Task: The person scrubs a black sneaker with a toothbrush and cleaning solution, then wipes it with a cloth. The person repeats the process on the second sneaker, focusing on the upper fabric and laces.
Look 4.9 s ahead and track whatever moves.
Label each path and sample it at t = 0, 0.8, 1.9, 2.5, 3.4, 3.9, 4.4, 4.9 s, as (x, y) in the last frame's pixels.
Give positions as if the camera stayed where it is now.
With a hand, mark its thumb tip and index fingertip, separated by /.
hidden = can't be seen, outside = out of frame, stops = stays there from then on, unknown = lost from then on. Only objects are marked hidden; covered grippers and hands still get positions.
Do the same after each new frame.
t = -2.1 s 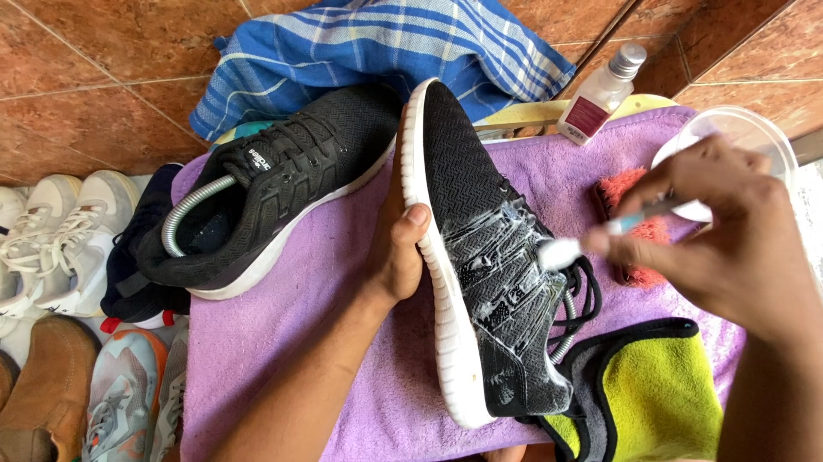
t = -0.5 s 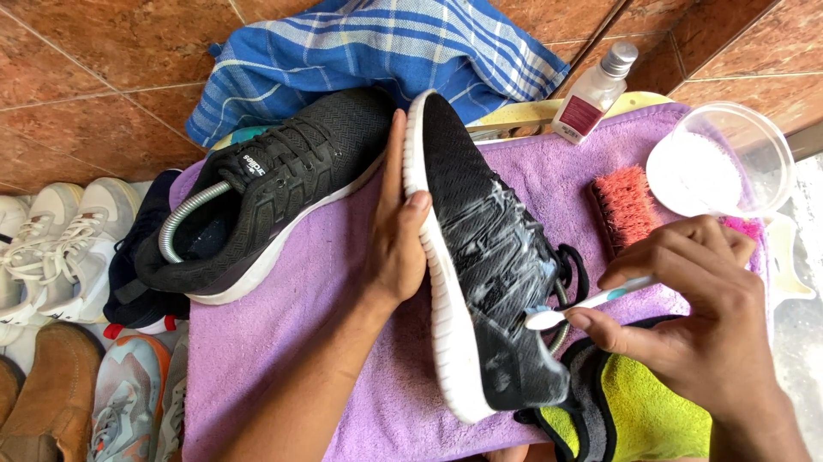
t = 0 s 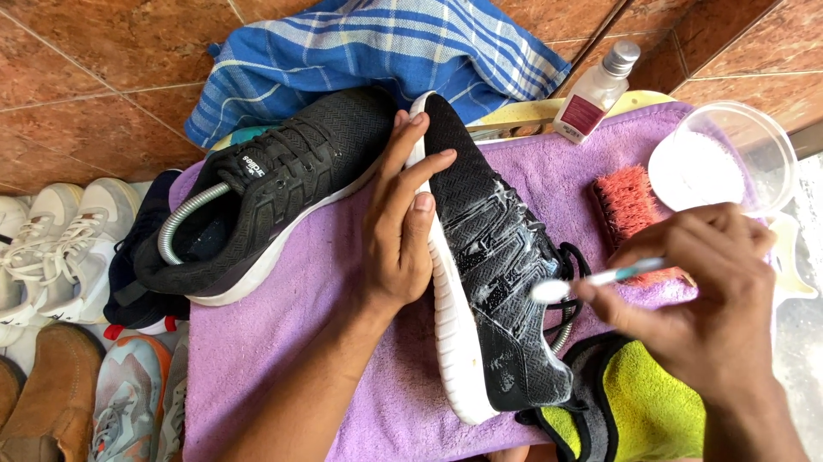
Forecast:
white and teal toothbrush: (624, 273) (587, 352) (643, 337) (600, 363) (578, 279) (569, 285) (580, 240) (563, 176)
left hand: (415, 200)/(450, 154) (417, 199)/(454, 168) (414, 200)/(453, 166) (415, 200)/(450, 171) (413, 201)/(446, 174) (413, 202)/(445, 175) (417, 201)/(449, 173) (425, 204)/(453, 169)
right hand: (573, 292)/(610, 276) (546, 393)/(584, 360) (597, 362)/(636, 336) (564, 412)/(597, 366) (564, 330)/(571, 283) (545, 352)/(566, 301) (558, 287)/(578, 244) (530, 225)/(560, 188)

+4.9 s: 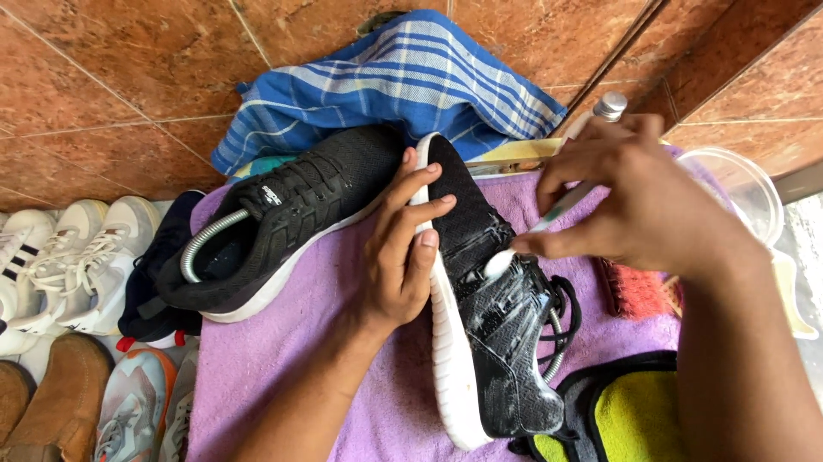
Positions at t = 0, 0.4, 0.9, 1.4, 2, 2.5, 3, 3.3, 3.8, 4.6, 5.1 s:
white and teal toothbrush: (553, 216) (553, 232) (524, 269) (545, 248) (557, 246) (538, 251) (574, 196) (548, 209) (529, 197) (541, 202) (528, 212)
left hand: (423, 238)/(451, 206) (429, 236)/(455, 205) (427, 238)/(456, 207) (430, 241)/(457, 207) (434, 242)/(463, 209) (433, 240)/(460, 207) (436, 238)/(462, 205) (435, 235)/(459, 194) (429, 232)/(454, 186) stops
right hand: (521, 260)/(551, 227) (515, 283)/(550, 245) (483, 318)/(517, 272) (507, 298)/(534, 255) (507, 292)/(549, 256) (497, 301)/(528, 260) (530, 243)/(566, 201) (503, 249)/(542, 209) (470, 224)/(522, 197) (484, 237)/(537, 207) (479, 247)/(524, 220)

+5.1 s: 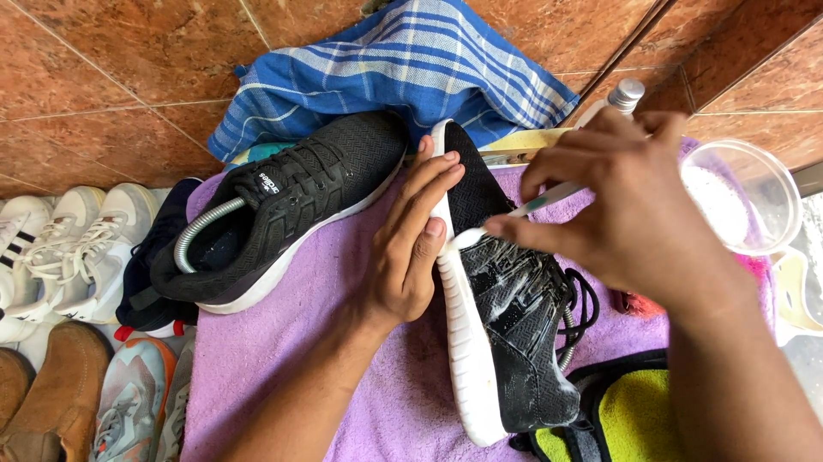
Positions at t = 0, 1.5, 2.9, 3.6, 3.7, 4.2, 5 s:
black sneaker with white sole: (500, 287) (497, 287) (483, 288) stops
white and teal toothbrush: (538, 203) (542, 226) (584, 287) (571, 299) (611, 256) (584, 286) (584, 349)
left hand: (427, 225)/(457, 172) (427, 229)/(459, 180) (409, 221)/(438, 189) stops
right hand: (485, 239)/(533, 211) (496, 262)/(541, 226) (558, 350)/(579, 308) (550, 355)/(574, 310) (576, 300)/(595, 264) (558, 356)/(576, 314) (545, 418)/(576, 376)

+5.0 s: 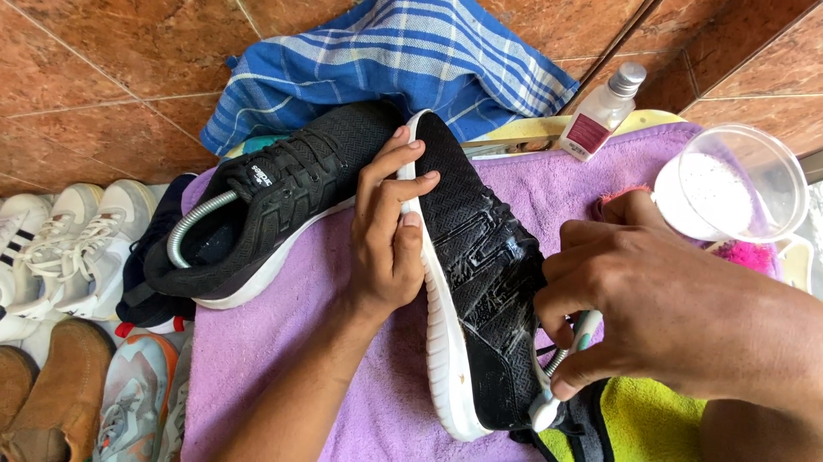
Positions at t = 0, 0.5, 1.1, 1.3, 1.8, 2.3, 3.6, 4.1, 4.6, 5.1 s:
black sneaker with white sole: (480, 280) (481, 277) (485, 281) (487, 283) (487, 285) (485, 283) (476, 260) (478, 280) (488, 267) (478, 275)
white and teal toothbrush: (581, 340) (582, 313) (625, 180) (631, 173) (569, 296) stops
yellow and grey microfiber cloth: (633, 413) (633, 413) (633, 413) (633, 413) (633, 413) (629, 455) (494, 348) (571, 257) (502, 362) (474, 282)
left hand: (406, 213)/(436, 181) (404, 211)/(436, 179) (405, 212)/(436, 178) (405, 222)/(435, 176) (404, 216)/(441, 175) (403, 218)/(444, 173) (413, 221)/(445, 184) (431, 214)/(433, 196) (429, 215)/(437, 200) (420, 219)/(436, 200)
right hand: (543, 410)/(574, 368) (541, 374)/(565, 332) (563, 206)/(583, 186) (605, 175)/(598, 174) (607, 431)/(595, 346) (665, 448)/(673, 437) (475, 376)/(486, 294) (584, 270)/(590, 226) (496, 406)/(494, 344) (472, 319)/(454, 255)

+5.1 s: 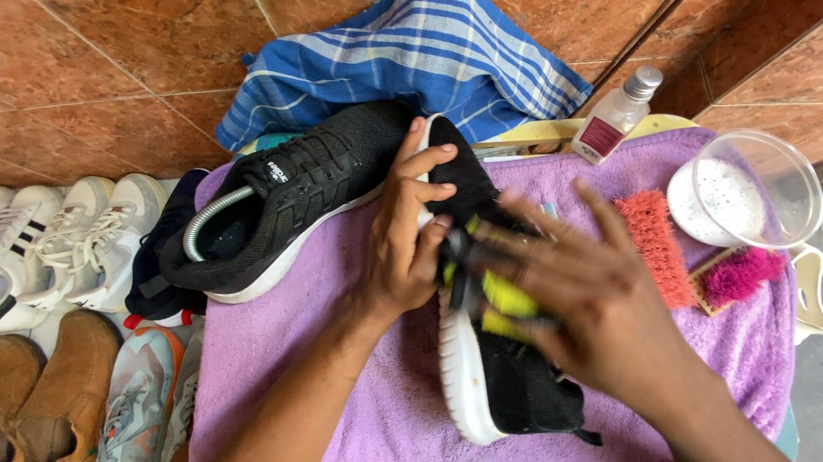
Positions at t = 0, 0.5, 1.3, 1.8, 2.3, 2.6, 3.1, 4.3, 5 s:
black sneaker with white sole: (491, 276) (488, 282) (500, 281) (487, 284) (474, 286) (449, 285) (458, 281) (437, 244) (475, 231)
white and teal toothbrush: (550, 213) (550, 213) (550, 213) (550, 213) (550, 213) (550, 213) (550, 213) (574, 285) (659, 275)
yellow and grey microfiber cloth: (499, 282) (498, 258) (561, 428) (647, 406) (705, 391) (680, 410) stops
left hand: (435, 219)/(450, 200) (436, 211)/(450, 203) (440, 213)/(450, 203) (427, 211)/(437, 193) (411, 219)/(420, 146) (410, 204)/(412, 145) (447, 209)/(466, 196) (340, 159)/(406, 132) (411, 174)/(470, 171)
right hand: (484, 320)/(467, 256) (489, 273)/(499, 222) (598, 447)/(564, 415) unknown

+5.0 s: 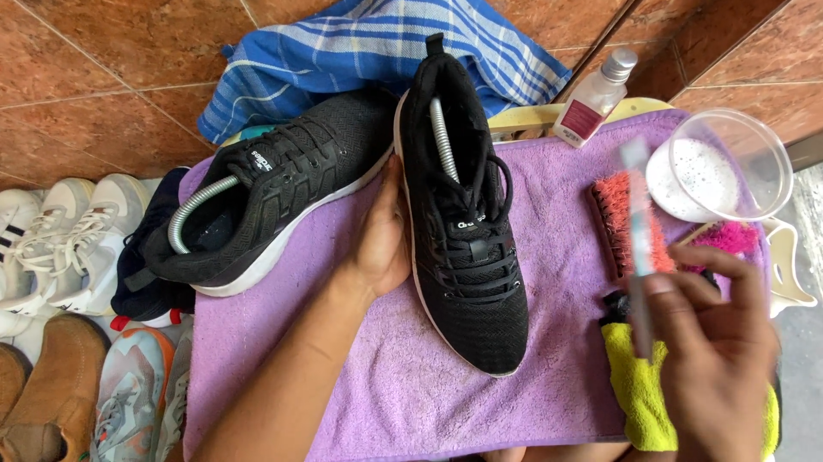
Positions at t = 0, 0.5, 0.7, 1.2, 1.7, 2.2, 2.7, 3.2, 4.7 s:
black sneaker with white sole: (463, 218) (470, 217) (471, 219) (468, 222) (475, 223) (481, 228) (476, 223) (484, 236) (485, 238)
white and teal toothbrush: (640, 250) (764, 199) (756, 202) (708, 233) (567, 349) (563, 312) (583, 287) (574, 281) (576, 245)
left hand: (398, 163)/(456, 159) (408, 166)/(429, 162) (406, 167)/(430, 143) (410, 168)/(425, 130) (424, 176)/(414, 130) (438, 188)/(436, 143) (484, 239)/(457, 163) (486, 239)/(474, 172) (461, 217)/(478, 176)
right hand: (651, 284)/(663, 264) (807, 205)/(764, 189) (795, 211)/(753, 193) (684, 289)/(718, 269) (600, 351)/(581, 334) (541, 313)/(589, 310) (562, 286)/(603, 289) (544, 309)/(596, 285) (559, 253)/(610, 237)

